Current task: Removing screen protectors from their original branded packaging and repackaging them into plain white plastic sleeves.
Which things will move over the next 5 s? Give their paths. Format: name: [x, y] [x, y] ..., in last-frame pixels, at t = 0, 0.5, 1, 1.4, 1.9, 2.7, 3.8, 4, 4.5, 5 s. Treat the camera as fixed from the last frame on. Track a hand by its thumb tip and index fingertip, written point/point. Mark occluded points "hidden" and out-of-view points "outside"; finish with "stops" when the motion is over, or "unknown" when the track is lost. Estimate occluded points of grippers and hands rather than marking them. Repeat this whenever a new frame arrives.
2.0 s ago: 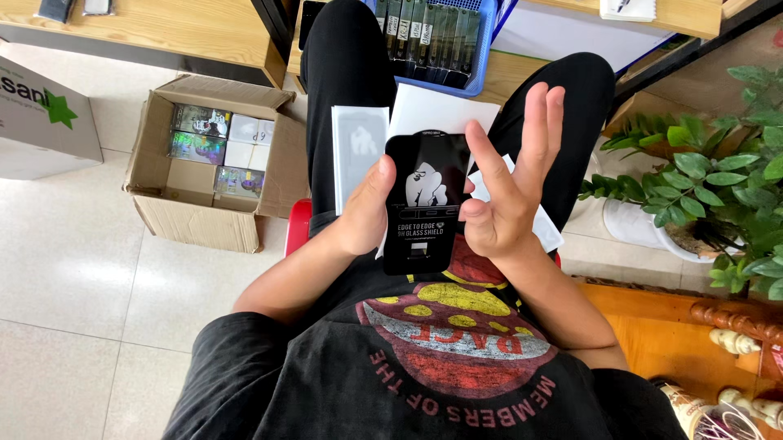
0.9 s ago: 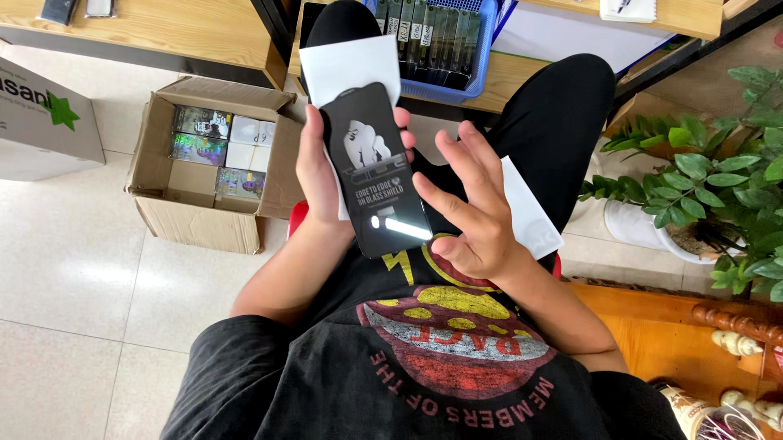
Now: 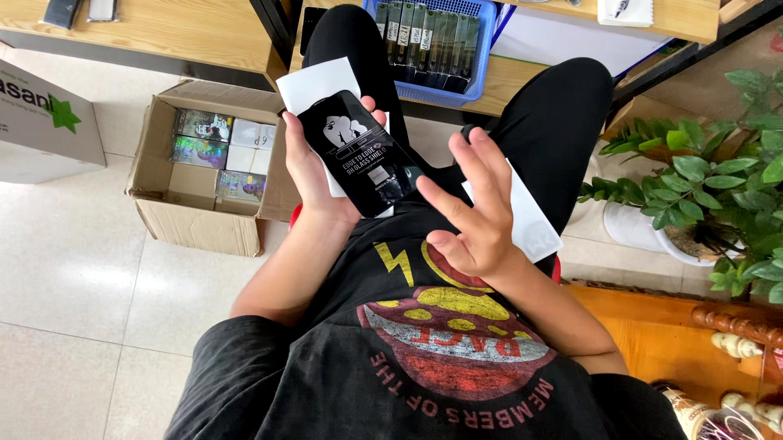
black glass screen protector with gorilla print: [357, 153] [363, 156] [363, 155] [388, 162] [433, 178] [446, 166] [469, 185] [468, 189] [462, 183] [474, 179]
white translucent sleeve: [324, 93] [331, 93] [325, 91] [351, 101] [420, 156] [415, 143] [404, 141] [404, 141] [389, 141] [395, 135]
left hand: [287, 113]/[355, 94] [292, 113]/[360, 98] [295, 117]/[360, 96] [331, 138]/[397, 119] [399, 150]/[428, 114] [414, 165]/[414, 114] [390, 139]/[399, 153] [392, 141]/[397, 152] [372, 126]/[377, 131] [399, 138]/[392, 142]
right hand: [432, 241]/[416, 182] [405, 256]/[390, 208] [396, 270]/[377, 228] [406, 266]/[382, 216] [432, 246]/[409, 196] [435, 211]/[458, 127] [530, 171]/[429, 178] [528, 182]/[429, 175] [507, 169]/[424, 178] [529, 171]/[439, 162]

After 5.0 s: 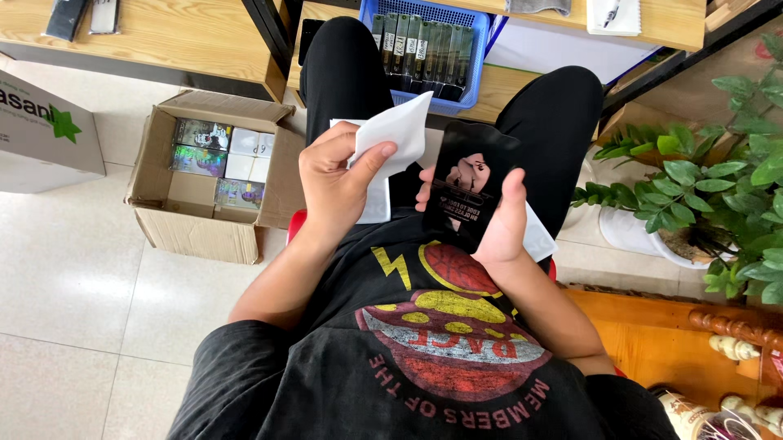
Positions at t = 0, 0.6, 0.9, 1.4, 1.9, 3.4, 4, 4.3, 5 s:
black glass screen protector with gorilla print: [469, 183] [596, 171] [569, 150] [518, 150] [443, 157] hidden hidden hidden hidden
white translucent sleeve: [391, 141] [429, 162] [433, 168] [432, 169] [434, 163] [512, 207] [493, 214] [510, 216] [510, 216]
black glass screen protector with gorilla print: hidden hidden hidden hidden hidden hidden [379, 177] [365, 172] [369, 156]
white translucent sleeve: [372, 196] [372, 196] [372, 196] [372, 196] [372, 196] [360, 172] [379, 177] [365, 173] [369, 156]
left hand: [395, 144]/[388, 148] [411, 168]/[417, 169] [414, 169]/[424, 173] [427, 174]/[431, 168] [428, 166]/[425, 163] [368, 155]/[348, 108] [365, 137]/[360, 108] [345, 131]/[344, 118] [321, 106]/[317, 103]
right hand: [522, 175]/[434, 167] [674, 224]/[689, 113] [613, 175]/[690, 98] [512, 177]/[621, 110] [454, 165]/[469, 119] [533, 190]/[530, 175] [485, 193]/[495, 162] [438, 205]/[435, 174] [412, 200]/[402, 184]

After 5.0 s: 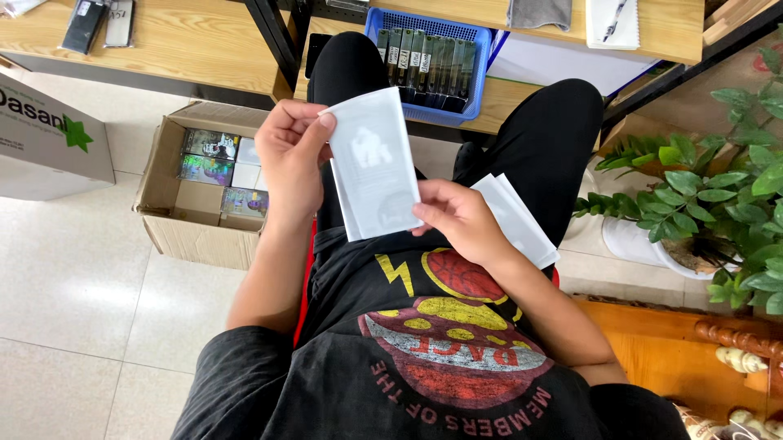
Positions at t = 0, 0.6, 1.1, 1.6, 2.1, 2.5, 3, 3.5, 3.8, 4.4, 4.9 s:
black glass screen protector with gorilla print: [373, 165] [400, 180] [414, 156] [437, 184] [465, 202] [468, 209] [535, 158] [475, 195] [450, 228] [429, 207] [398, 177]
white translucent sleeve: [373, 165] [400, 181] [410, 188] [430, 225] [449, 251] [451, 259] [453, 268] [427, 255] [405, 249] [388, 207] [358, 179]
left hand: [327, 116]/[323, 114] [335, 155]/[433, 165] [367, 155]/[440, 173] [388, 181]/[428, 185] [430, 223]/[474, 228] [428, 227]/[489, 243] [432, 247]/[496, 252] [413, 200]/[468, 201] [414, 188]/[477, 210] [393, 166]/[459, 180] [348, 138]/[427, 143]
right hand: [414, 208]/[405, 192] [407, 225]/[398, 225] [414, 225]/[409, 211] [513, 192]/[467, 119] [542, 197]/[476, 134] [577, 184]/[483, 113] [645, 138]/[571, 60] [566, 148]/[497, 99] [521, 189]/[448, 141] [463, 209]/[449, 139] [414, 283]/[388, 229]

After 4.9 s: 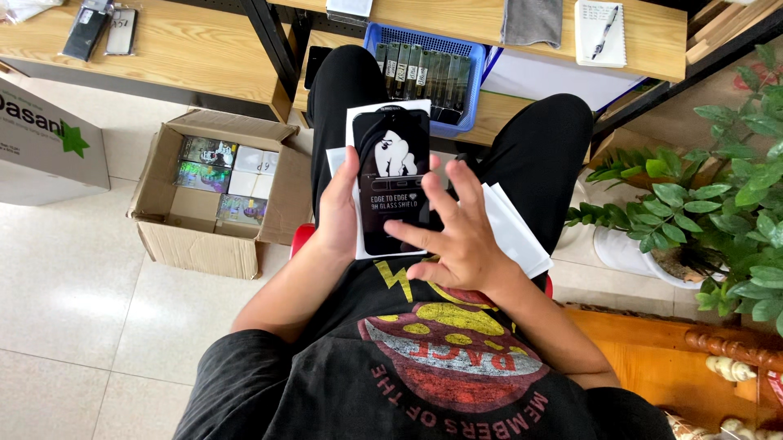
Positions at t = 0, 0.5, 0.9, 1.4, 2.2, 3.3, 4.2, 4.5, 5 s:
black glass screen protector with gorilla print: [395, 181] [412, 202] [401, 186] [369, 167] [404, 195] [413, 209] [408, 205] [402, 203] [383, 188]
white translucent sleeve: [357, 181] [377, 190] [363, 174] [340, 173] [369, 186] [387, 167] [376, 183] [369, 178] [354, 162]
left hand: [347, 143]/[423, 149] [380, 161]/[443, 172] [359, 154]/[422, 161] [315, 127]/[397, 122] [364, 165]/[416, 161] [380, 177]/[442, 179] [374, 174]/[421, 169] [376, 157]/[430, 164] [342, 142]/[397, 138]
right hand: [410, 284]/[385, 231] [437, 208]/[443, 137] [384, 266]/[365, 210] [381, 293]/[357, 249] [418, 249]/[396, 194] [421, 218]/[419, 141] [432, 210]/[441, 132] [441, 215]/[444, 137] [427, 240]/[414, 171]

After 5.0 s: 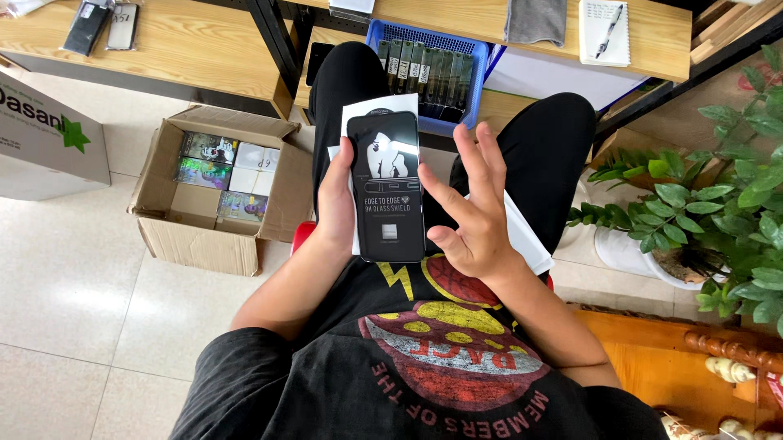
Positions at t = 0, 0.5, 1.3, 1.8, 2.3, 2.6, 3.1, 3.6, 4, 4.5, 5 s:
black glass screen protector with gorilla print: [387, 186] [363, 169] [370, 174] [363, 171] [361, 171] [362, 173] [398, 182] [437, 200] [447, 189] [468, 207] [491, 209]
white translucent sleeve: [357, 159] [346, 119] [347, 131] [341, 125] [340, 125] [338, 130] [369, 154] [413, 187] [428, 188] [412, 179] [391, 175]
left hand: [346, 139]/[401, 136] [315, 125]/[384, 118] [323, 135]/[384, 126] [309, 129]/[376, 119] [306, 128]/[372, 118] [305, 132]/[380, 120] [371, 158]/[393, 133] [442, 223]/[415, 124] [460, 244]/[431, 133] [435, 204]/[423, 125] [414, 180]/[423, 135]
right hand: [430, 239]/[418, 169] [425, 275]/[405, 212] [390, 290]/[373, 246] [416, 270]/[397, 231] [426, 265]/[411, 223] [403, 283]/[386, 241] [413, 280]/[388, 228] [457, 250]/[425, 191] [447, 214]/[453, 137] [505, 187]/[446, 149] [553, 180]/[472, 139]

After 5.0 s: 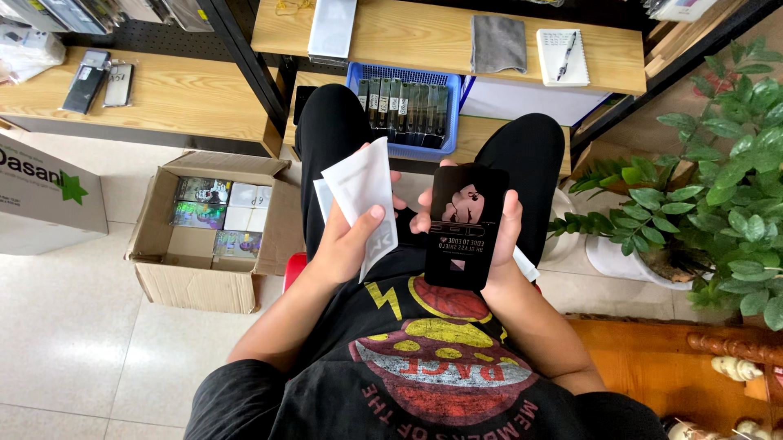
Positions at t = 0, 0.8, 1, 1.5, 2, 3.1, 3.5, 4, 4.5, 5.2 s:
black glass screen protector with gorilla print: [465, 226] [461, 218] [460, 218] [516, 177] [519, 199] [448, 216] [458, 215] [536, 156] [511, 158] [487, 191]
white translucent sleeve: [366, 202] [371, 199] [368, 198] [395, 189] [388, 190] [391, 197] [406, 197] [401, 186] [394, 178] [387, 193]
left hand: [386, 204]/[394, 163] [364, 195]/[382, 168] [356, 181]/[374, 196] [388, 198]/[387, 192] [381, 199]/[386, 190] [397, 203]/[404, 199] [392, 199]/[400, 195] [382, 194]/[389, 187] [381, 193]/[378, 189] [376, 193]/[378, 189]
right hand: [518, 194]/[441, 163] [517, 180]/[421, 179] [515, 181]/[419, 182] [591, 171]/[577, 112] [584, 181]/[564, 119] [449, 223]/[438, 162] [472, 216]/[473, 140] [621, 140]/[603, 107] [585, 135]/[566, 112] [541, 175]/[539, 134]

